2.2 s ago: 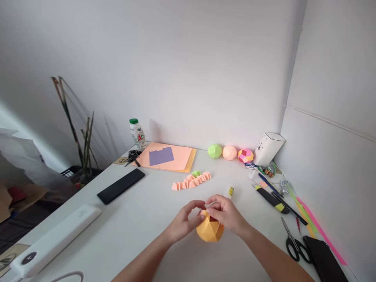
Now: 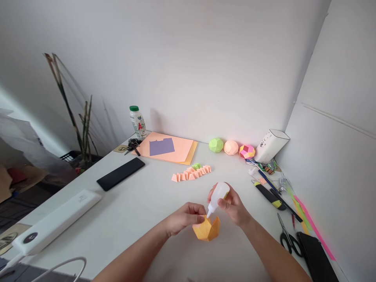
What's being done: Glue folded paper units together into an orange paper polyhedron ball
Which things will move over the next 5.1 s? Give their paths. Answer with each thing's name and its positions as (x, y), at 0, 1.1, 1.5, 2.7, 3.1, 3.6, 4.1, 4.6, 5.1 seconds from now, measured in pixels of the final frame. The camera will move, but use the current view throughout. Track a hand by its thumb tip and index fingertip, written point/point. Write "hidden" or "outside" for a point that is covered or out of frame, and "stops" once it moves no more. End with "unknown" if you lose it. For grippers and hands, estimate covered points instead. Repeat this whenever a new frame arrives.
small white glue bottle: (218, 197) (218, 200) (217, 198) (213, 195) (210, 193) (223, 194) (223, 203) stops
left hand: (205, 220)/(201, 224) (203, 220)/(204, 222) (204, 220)/(203, 223) (203, 221)/(204, 224) (203, 220)/(204, 223) (201, 218)/(200, 221) (200, 216)/(198, 220) (196, 215)/(196, 218) (195, 216)/(194, 219)
right hand: (218, 199)/(214, 192) (221, 211)/(220, 199) (221, 209)/(220, 198) (222, 201)/(217, 193) (222, 194)/(215, 190) (218, 188)/(222, 189) (217, 179)/(216, 176) (207, 180)/(202, 173) (194, 173)/(198, 162)

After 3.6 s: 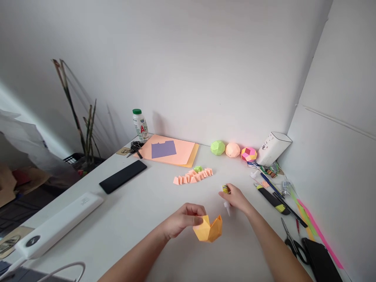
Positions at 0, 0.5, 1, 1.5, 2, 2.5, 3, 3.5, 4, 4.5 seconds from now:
orange paper polyhedron ball: (208, 230) (207, 228) (204, 228) (204, 230) (199, 243) (193, 262) (198, 249) (194, 262) (198, 247) (199, 240)
small white glue bottle: (226, 198) (227, 208) stops
bunch of folded peach and green paper units: (193, 176) (193, 176) (193, 176) (190, 177) (184, 183) (192, 190) (196, 188) (203, 188) (199, 193) (199, 193)
left hand: (203, 223)/(202, 225) (202, 220)/(200, 225) (198, 219)/(198, 222) (197, 220)/(196, 223) (192, 232)/(197, 231) (189, 252)/(193, 249) (192, 238)/(195, 237) (186, 248)/(186, 244) (190, 236)/(192, 235) (192, 229)/(193, 230)
right hand: (220, 192)/(224, 192) (219, 182)/(218, 179) (208, 183)/(203, 176) (195, 175)/(200, 165) (172, 182)/(179, 177) (154, 203)/(156, 195) (194, 193)/(195, 181) (174, 187)/(177, 180) (199, 191)/(198, 187) (199, 202)/(200, 196)

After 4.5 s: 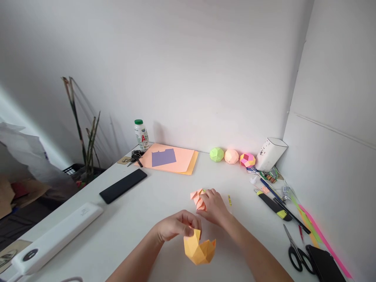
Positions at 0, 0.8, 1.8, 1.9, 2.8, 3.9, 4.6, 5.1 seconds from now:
orange paper polyhedron ball: (199, 248) (200, 223) (197, 224) (198, 222) (198, 223) (196, 226) (193, 228) (197, 211)
folded peach paper unit: hidden (203, 202) (202, 203) (204, 203) (204, 209) (203, 217) (199, 216) (201, 204)
left hand: (192, 237)/(194, 238) (192, 216)/(190, 220) (193, 214)/(189, 220) (193, 214)/(190, 219) (194, 214)/(194, 219) (193, 220)/(188, 223) (195, 213)/(187, 220) (184, 191)/(194, 192)
right hand: (199, 210)/(200, 204) (205, 204)/(197, 201) (203, 199)/(204, 206) (204, 197)/(205, 204) (202, 204)/(207, 212) (200, 213)/(205, 217) (197, 210)/(202, 217) (199, 205)/(206, 211)

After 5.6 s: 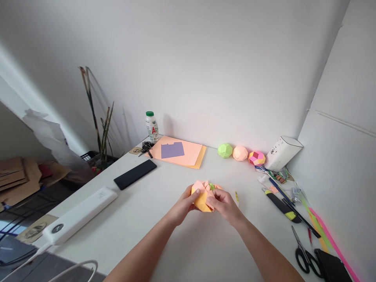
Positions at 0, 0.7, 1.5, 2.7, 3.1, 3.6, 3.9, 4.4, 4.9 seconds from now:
orange paper polyhedron ball: (203, 197) (204, 202) (207, 220) (211, 227) (215, 229) (213, 234) stops
small white glue bottle: (236, 197) (236, 197) (236, 197) (233, 191) (229, 191) (222, 196) stops
folded peach paper unit: (210, 201) (211, 205) (213, 216) (216, 218) (220, 220) (219, 225) stops
left hand: (199, 189)/(204, 185) (202, 192)/(208, 190) (211, 212)/(213, 206) (213, 220)/(203, 219) (216, 221)/(210, 222) (216, 225)/(204, 224) stops
right hand: (207, 197)/(214, 206) (208, 199)/(212, 204) (208, 207)/(212, 211) (229, 183)/(230, 182) (228, 185)/(227, 183) (219, 195)/(219, 191) (217, 202)/(217, 193) stops

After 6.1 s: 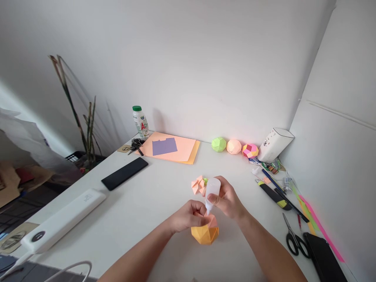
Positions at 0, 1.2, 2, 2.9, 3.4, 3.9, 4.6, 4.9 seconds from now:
orange paper polyhedron ball: (205, 230) (205, 231) (204, 229) (200, 221) (199, 194) (194, 186) stops
small white glue bottle: (212, 193) (211, 194) (222, 187) (233, 187) stops
folded peach paper unit: (211, 221) (211, 221) (210, 221) (205, 215) (205, 193) (200, 188) (202, 194) (202, 193)
left hand: (210, 220)/(197, 219) (208, 222)/(197, 220) (205, 224)/(192, 218) (200, 217)/(190, 216) (185, 180)/(195, 179) (198, 189)/(203, 180) (200, 202)/(205, 187) (200, 202)/(203, 185)
right hand: (208, 195)/(210, 189) (206, 195)/(208, 188) (220, 176)/(221, 180) (208, 192)/(210, 200) (203, 196)/(210, 200) (198, 192)/(202, 195) stops

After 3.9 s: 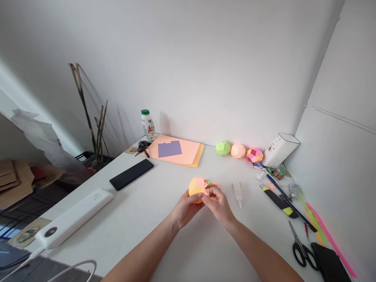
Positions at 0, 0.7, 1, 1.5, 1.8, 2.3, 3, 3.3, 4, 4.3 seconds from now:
orange paper polyhedron ball: (199, 190) (200, 190) (201, 191) (200, 197) (203, 192) (202, 186) (195, 188) (189, 188) stops
folded peach paper unit: (205, 192) (207, 198) (207, 196) (206, 200) (209, 194) (209, 188) (202, 196) (195, 192) stops
folded peach paper unit: hidden hidden hidden hidden hidden hidden hidden (219, 203) (204, 201) (201, 197)
left hand: (203, 193)/(208, 183) (204, 206)/(209, 190) (204, 206)/(208, 189) (200, 191)/(205, 186) (191, 182)/(209, 183) (203, 194)/(210, 197) (200, 192)/(200, 191) (195, 188)/(193, 189) (194, 186)/(194, 186) (195, 186)/(198, 185)
right hand: (203, 195)/(206, 199) (206, 196)/(205, 197) (205, 195)/(205, 198) (208, 193)/(210, 197) (212, 187)/(213, 193) (213, 187)/(212, 190) (206, 191)/(208, 198) (216, 198)/(216, 200) (206, 200)/(209, 207) (203, 197)/(206, 207)

